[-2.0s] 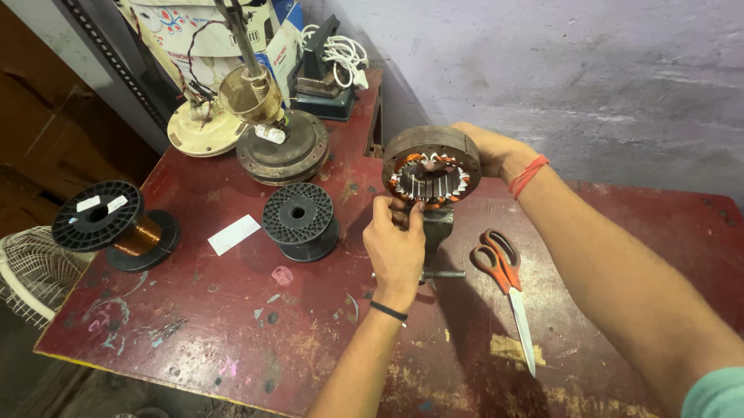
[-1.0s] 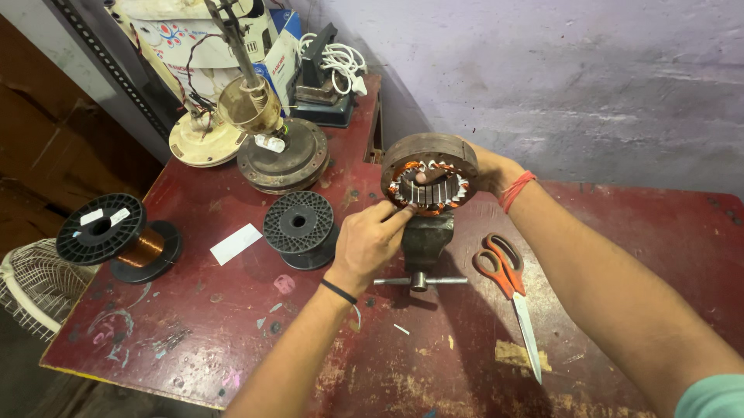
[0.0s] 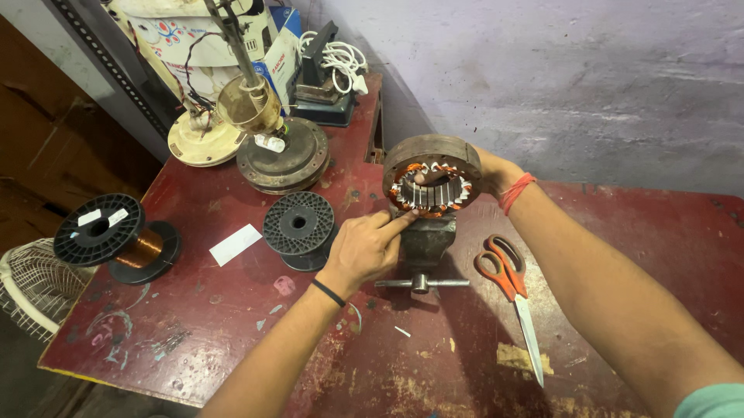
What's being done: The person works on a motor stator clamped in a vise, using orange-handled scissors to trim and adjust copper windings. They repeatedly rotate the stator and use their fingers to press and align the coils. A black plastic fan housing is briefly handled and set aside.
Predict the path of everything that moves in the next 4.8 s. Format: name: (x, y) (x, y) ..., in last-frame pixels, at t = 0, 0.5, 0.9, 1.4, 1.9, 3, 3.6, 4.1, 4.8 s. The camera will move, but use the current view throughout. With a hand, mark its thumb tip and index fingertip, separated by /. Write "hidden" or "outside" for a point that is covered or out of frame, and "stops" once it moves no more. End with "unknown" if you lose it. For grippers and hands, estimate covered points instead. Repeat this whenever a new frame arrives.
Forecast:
left hand: (397, 233)/(415, 210) (400, 244)/(418, 209) (403, 247)/(415, 206) (403, 242)/(412, 205) (405, 233)/(362, 196) (405, 214)/(407, 177) stops
right hand: (425, 166)/(404, 156) (442, 162)/(430, 153) (435, 167)/(425, 153) (421, 177)/(406, 162) (443, 133)/(417, 140) (415, 216)/(420, 184) (389, 230)/(406, 222) (389, 255)/(390, 260) (417, 214)/(429, 176)

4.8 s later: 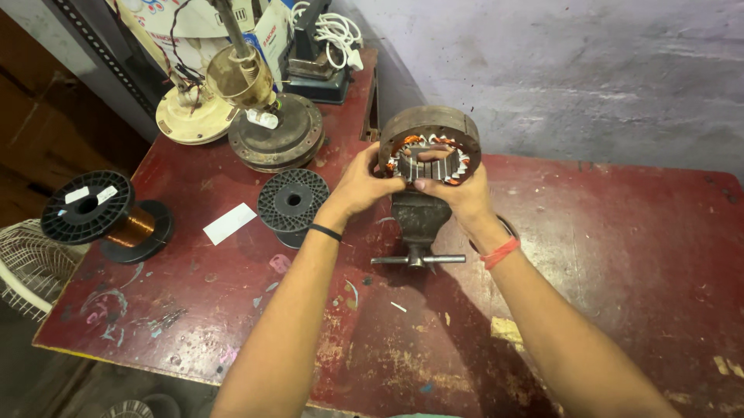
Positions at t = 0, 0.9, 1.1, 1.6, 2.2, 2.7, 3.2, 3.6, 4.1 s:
orange-handled scissors: (507, 230) (507, 230) (507, 276) (628, 243) (510, 186) (503, 172) (497, 170) (502, 165) (507, 172)
left hand: (402, 184)/(401, 150) (400, 184)/(403, 150) (401, 186)/(404, 152) (401, 190)/(407, 155) (400, 190)/(406, 155) (400, 189)/(407, 152) (400, 190)/(406, 153) (401, 188)/(406, 153) (394, 203)/(370, 137)
right hand: (416, 185)/(429, 147) (510, 298)/(531, 295) (512, 307)/(520, 295) (549, 235)/(552, 229) (444, 181)/(445, 179) (441, 174)/(444, 170) (438, 177)/(439, 171) (442, 173)/(444, 170) (443, 173)/(446, 171)

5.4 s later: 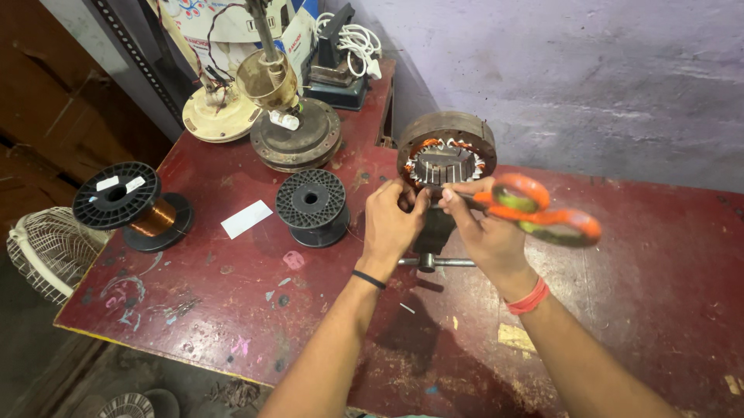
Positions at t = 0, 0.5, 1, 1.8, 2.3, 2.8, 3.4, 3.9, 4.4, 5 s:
orange-handled scissors: (511, 209) (515, 225) (519, 232) (615, 235) (540, 271) (540, 299) stops
empty black plastic spool: (313, 206) (313, 206) (313, 206) (313, 206) (313, 206) (313, 206) (313, 206) (313, 206) (339, 240) (313, 211)
left hand: (426, 194)/(409, 202) (422, 177)/(403, 203) (426, 191)/(401, 195) (432, 191)/(422, 144) (428, 193)/(421, 149) (427, 193)/(424, 155) (425, 195)/(423, 147) (381, 212)/(357, 165) (330, 247)/(334, 201) (265, 203)/(288, 176)
right hand: (450, 198)/(455, 191) (458, 195)/(463, 188) (462, 210)/(468, 200) (551, 224)/(551, 221) (536, 292)/(548, 289) (444, 194)/(463, 138) (439, 196)/(442, 166) (487, 212)/(508, 164) (406, 306)/(415, 262) (434, 267)/(427, 251)

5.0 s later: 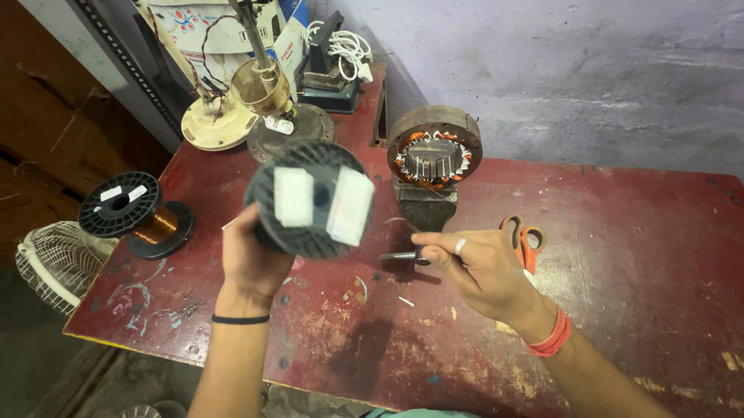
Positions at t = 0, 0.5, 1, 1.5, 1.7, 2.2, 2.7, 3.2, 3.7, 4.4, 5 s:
empty black plastic spool: (309, 203) (182, 207) (273, 302) (290, 266) (327, 255) (289, 268) (291, 277) stops
left hand: (264, 198)/(286, 173) (185, 224)/(159, 189) (259, 295)/(266, 229) (285, 277)/(271, 219) (319, 271)/(310, 213) (292, 273)/(282, 219) (341, 258)/(320, 207) (416, 185)/(410, 122) (421, 183)/(419, 135) (421, 183)/(413, 133) (420, 188)/(424, 147)
right hand: (427, 253)/(419, 239) (482, 256)/(491, 267) (466, 279)/(469, 284) (487, 272)/(482, 252) (414, 275)/(417, 229) (426, 281)/(420, 296) (456, 212)/(466, 198) (424, 191)/(431, 194) (416, 189)/(422, 196) (407, 195)/(411, 197) (459, 224)/(472, 212)

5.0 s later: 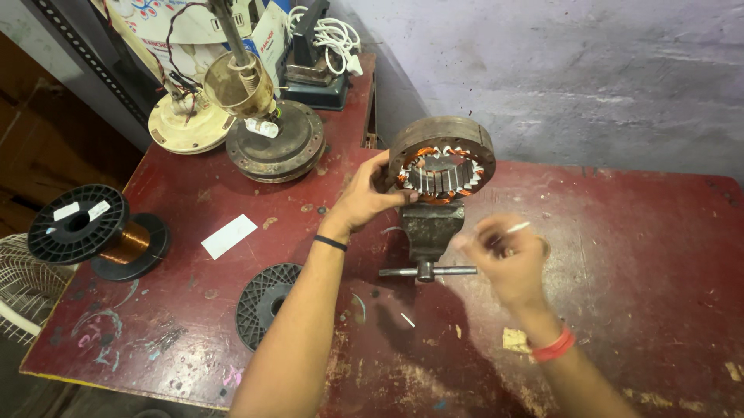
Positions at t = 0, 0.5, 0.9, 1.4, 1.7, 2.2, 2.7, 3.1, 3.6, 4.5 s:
left hand: (415, 201)/(418, 155) (413, 204)/(412, 155) (412, 204)/(414, 154) (412, 198)/(405, 151) (407, 202)/(407, 153) (411, 203)/(414, 154) (414, 202)/(407, 150) (464, 309)/(418, 281) (443, 346)/(430, 350) (419, 242)/(420, 260)
right hand: (458, 240)/(471, 227) (423, 202)/(427, 163) (427, 201)/(433, 168) (427, 198)/(441, 159) (423, 201)/(430, 167) (425, 204)/(437, 166) (470, 221)/(485, 203) (447, 238)/(431, 230) (424, 261)/(413, 236) (419, 227)/(421, 217)

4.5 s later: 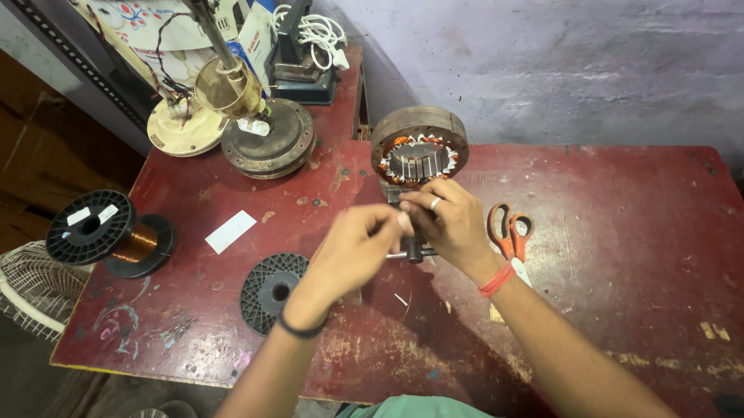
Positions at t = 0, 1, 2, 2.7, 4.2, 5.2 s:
left hand: (403, 222)/(407, 239) (402, 175)/(410, 190) (405, 175)/(416, 197) (409, 185)/(410, 193) (418, 191)/(412, 181) (401, 189)/(397, 193)
right hand: (406, 208)/(407, 199) (521, 89)/(472, 121) (478, 84)/(434, 141) (432, 126)/(427, 131) (424, 142)/(411, 133) (428, 132)/(418, 121)

